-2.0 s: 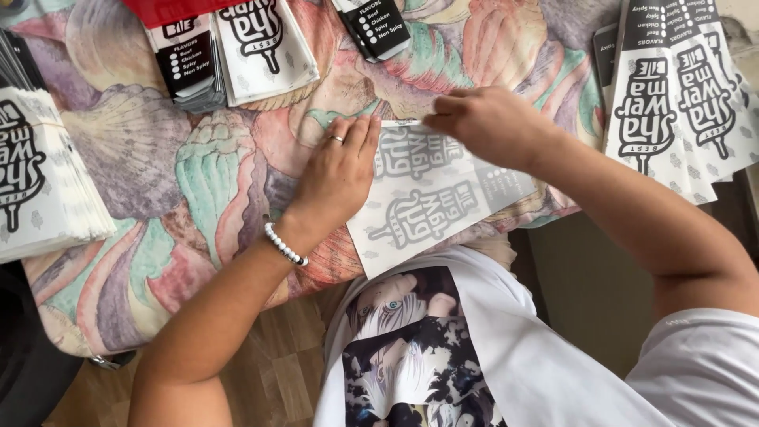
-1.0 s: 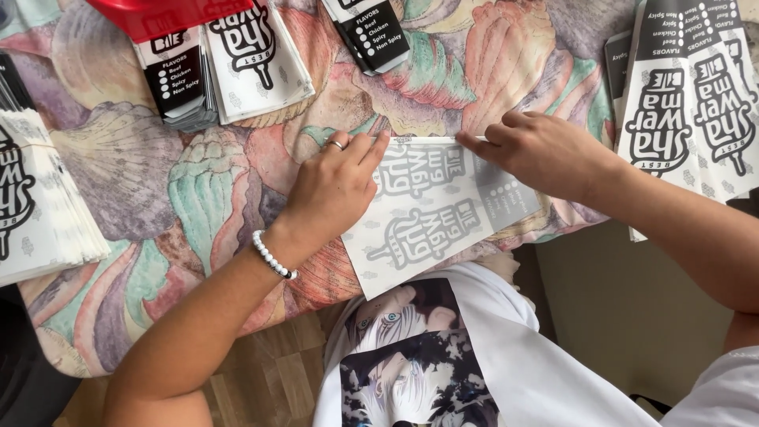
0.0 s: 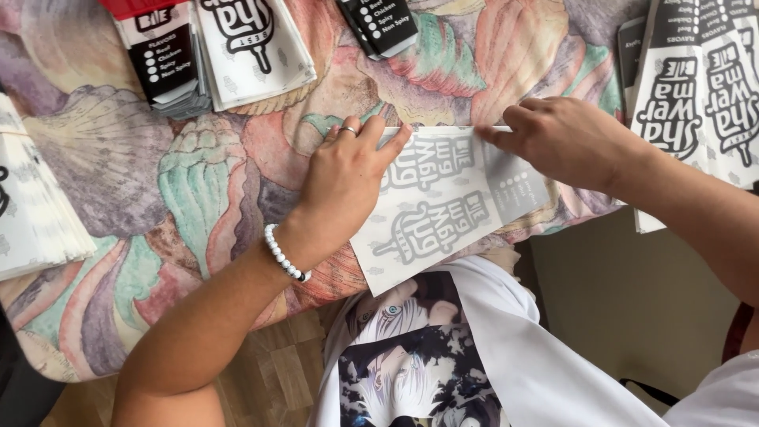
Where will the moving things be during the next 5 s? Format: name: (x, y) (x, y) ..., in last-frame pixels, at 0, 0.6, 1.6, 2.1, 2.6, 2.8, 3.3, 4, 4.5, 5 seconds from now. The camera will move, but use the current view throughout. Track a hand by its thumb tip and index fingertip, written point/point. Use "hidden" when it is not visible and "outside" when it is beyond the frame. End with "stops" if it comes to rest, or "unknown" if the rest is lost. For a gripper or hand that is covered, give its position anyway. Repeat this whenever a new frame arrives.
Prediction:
printed shawarma paper wrapper: (441, 199) (436, 198) (425, 199) (426, 200) (426, 197) (427, 196) (425, 193) (435, 190) (441, 201) (524, 79)
left hand: (362, 160)/(406, 128) (379, 149)/(398, 125) (352, 152)/(377, 130) (350, 152)/(379, 131) (347, 155)/(372, 132) (346, 154)/(376, 133) (352, 150)/(373, 137) (440, 146)/(440, 106) (443, 146)/(443, 133) (433, 123)/(424, 115)
right hand: (529, 135)/(478, 124) (455, 165)/(432, 146) (424, 152)/(415, 144) (461, 144)/(456, 142) (506, 149)/(497, 136) (499, 149)/(490, 134) (493, 146)/(481, 132) (538, 140)/(544, 115) (540, 157)/(580, 112) (534, 166)/(550, 116)

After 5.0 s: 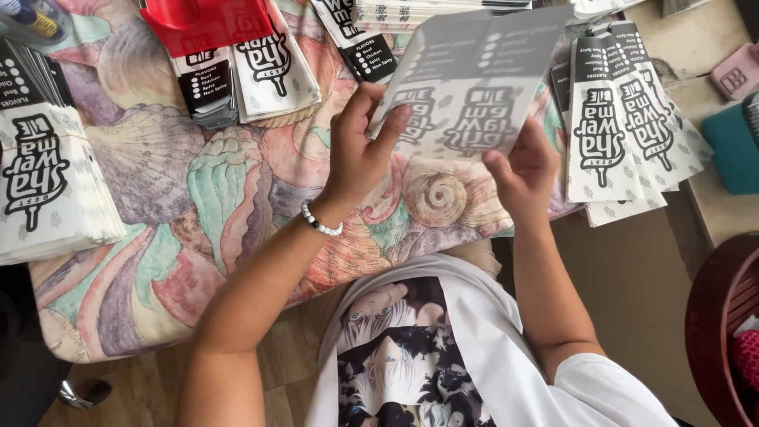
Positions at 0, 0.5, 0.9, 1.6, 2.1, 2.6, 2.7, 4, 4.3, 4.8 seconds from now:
printed shawarma paper wrapper: (468, 85) (466, 131) (436, 150) (429, 142) (433, 162) stops
left hand: (405, 111)/(400, 110) (322, 150)/(381, 132) (356, 133)/(353, 121) (346, 140)/(351, 137) (353, 190)/(356, 196) (352, 196)/(355, 205) (352, 194)/(355, 205) (366, 203)/(366, 189) (365, 198)/(367, 190) (367, 206)/(369, 183)
right hand: (486, 153)/(495, 119) (518, 120)/(541, 110) (446, 112)/(447, 105) (392, 205)/(388, 195) (403, 207)/(395, 200) (402, 187)/(401, 186) (403, 187)/(401, 187) (431, 188)/(428, 187) (459, 186)/(453, 182) (452, 185)/(444, 182)

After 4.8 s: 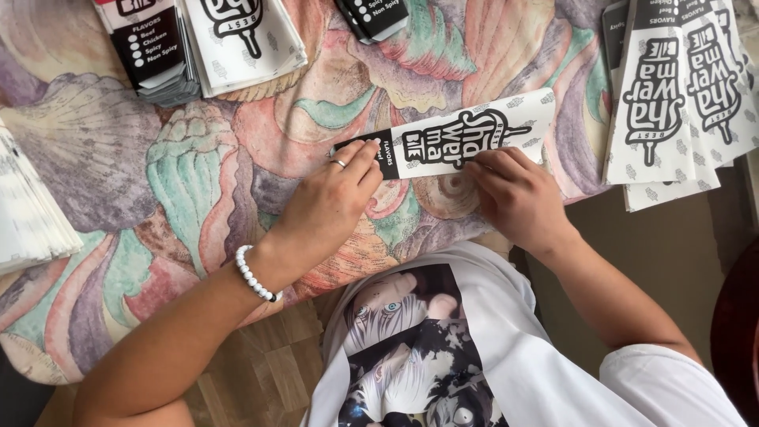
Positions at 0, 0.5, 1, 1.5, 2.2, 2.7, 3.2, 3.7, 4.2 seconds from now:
left hand: (370, 195)/(373, 169) (372, 190)/(372, 170) (368, 185)/(370, 170) (374, 187)/(375, 170) (338, 184)/(401, 173) (370, 186)/(392, 177) (357, 176)/(369, 170) (356, 181)/(366, 159) (348, 184)/(376, 172)
right hand: (473, 172)/(463, 167) (452, 179)/(442, 173) (502, 171)/(489, 168) (436, 161)/(421, 144) (543, 91)/(536, 110) (502, 173)/(487, 170) (522, 170)/(509, 164) (427, 153)/(406, 138) (510, 108)/(502, 92)

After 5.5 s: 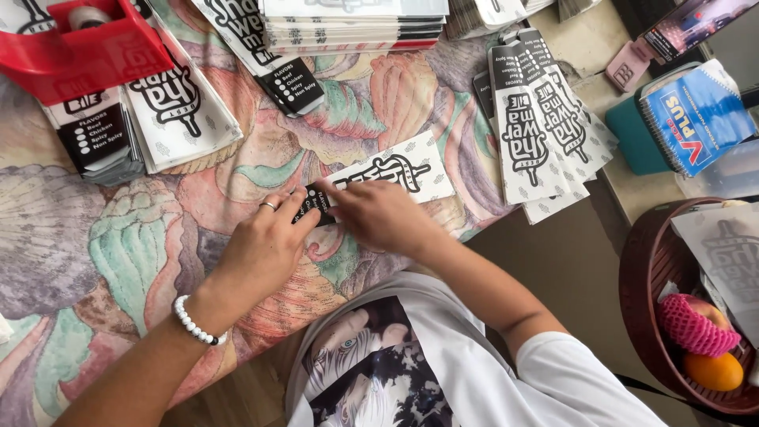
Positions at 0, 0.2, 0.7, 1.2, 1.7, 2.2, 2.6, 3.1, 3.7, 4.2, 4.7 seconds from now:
printed shawarma paper wrapper: (365, 184) (365, 181) (367, 186) (368, 189) (391, 195) (406, 200) (465, 210) (547, 116) stops
bunch of unfolded wrapper sheets: (356, 7) (356, 7) (356, 7) (356, 7) (356, 7) (356, 7) (356, 7) (356, 7) (356, 7) outside outside
left hand: (299, 231)/(313, 217) (297, 231)/(310, 218) (298, 219)/(307, 205) (329, 194)/(317, 188) (346, 194)/(351, 184) (382, 196)/(365, 201) (373, 199)/(332, 219) (309, 54)/(306, 2) (294, 27)/outside (294, 18)/outside outside
right hand: (335, 208)/(322, 183) (326, 201)/(315, 189) (406, 152)/(402, 146) (395, 156)/(393, 145) (430, 170)/(442, 170) (422, 203)/(431, 197) (497, 188)/(487, 190) (516, 89)/(527, 69) (324, 27)/outside outside (300, 11)/outside

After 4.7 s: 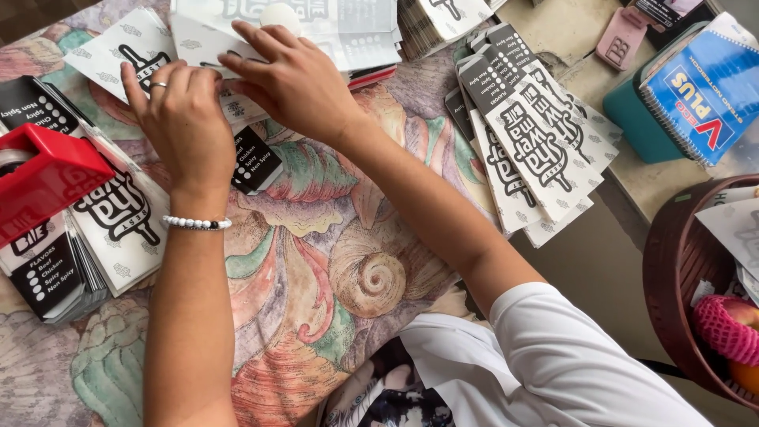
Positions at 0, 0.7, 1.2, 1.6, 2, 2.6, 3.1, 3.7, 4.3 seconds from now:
bunch of unfolded wrapper sheets: (291, 32) (289, 32) (286, 34) (286, 37) (290, 36) (293, 37) (293, 40) stops
left hand: (216, 74)/(214, 75) (224, 78)/(188, 81) (223, 82)/(216, 81) (223, 79)/(183, 54) (223, 87)/(192, 88) (215, 81)/(201, 52) (234, 76)/(212, 72) (238, 82)/(216, 73) (224, 76)/(181, 33)
right hand: (237, 85)/(221, 57) (241, 78)/(240, 81) (234, 93)/(229, 81) (237, 82)/(237, 80) (235, 74)/(242, 73) (241, 60)/(250, 63) (239, 77)/(252, 74) (239, 78)/(248, 77) (243, 70)/(255, 74)

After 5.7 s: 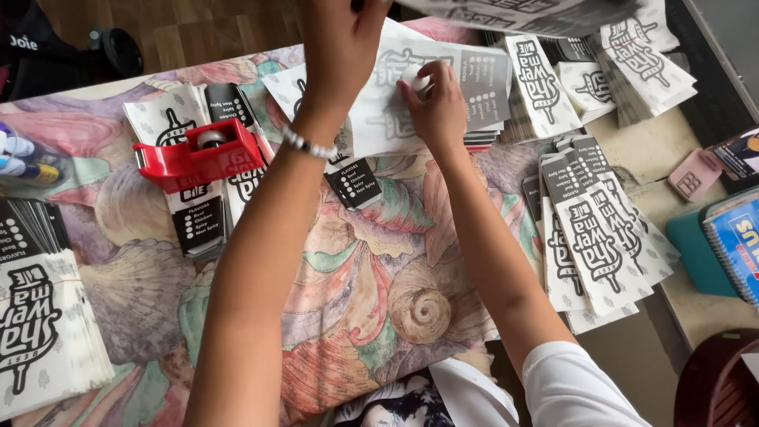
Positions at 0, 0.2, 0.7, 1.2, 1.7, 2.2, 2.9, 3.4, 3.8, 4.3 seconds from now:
bunch of unfolded wrapper sheets: (516, 12) (476, 57) (453, 253) (437, 234) (438, 277) (416, 244) (393, 238) (403, 240) (403, 234) (402, 233)
left hand: outside/(362, 15) (376, 71)/(381, 62) (373, 274)/(380, 280) (338, 302)/(340, 234) (370, 304)/(375, 296) (352, 276)/(355, 279) (339, 271)/(342, 257) (343, 271)/(346, 257) (343, 264)/(346, 253) (347, 260)/(347, 245)
right hand: (403, 82)/(421, 80) (410, 88)/(424, 97) (550, 211)/(483, 204) (484, 258)/(504, 225) (500, 264)/(531, 227) (481, 242)/(503, 203) (461, 241)/(475, 209) (457, 239)/(477, 205) (457, 240)/(476, 204) (455, 240)/(470, 211)

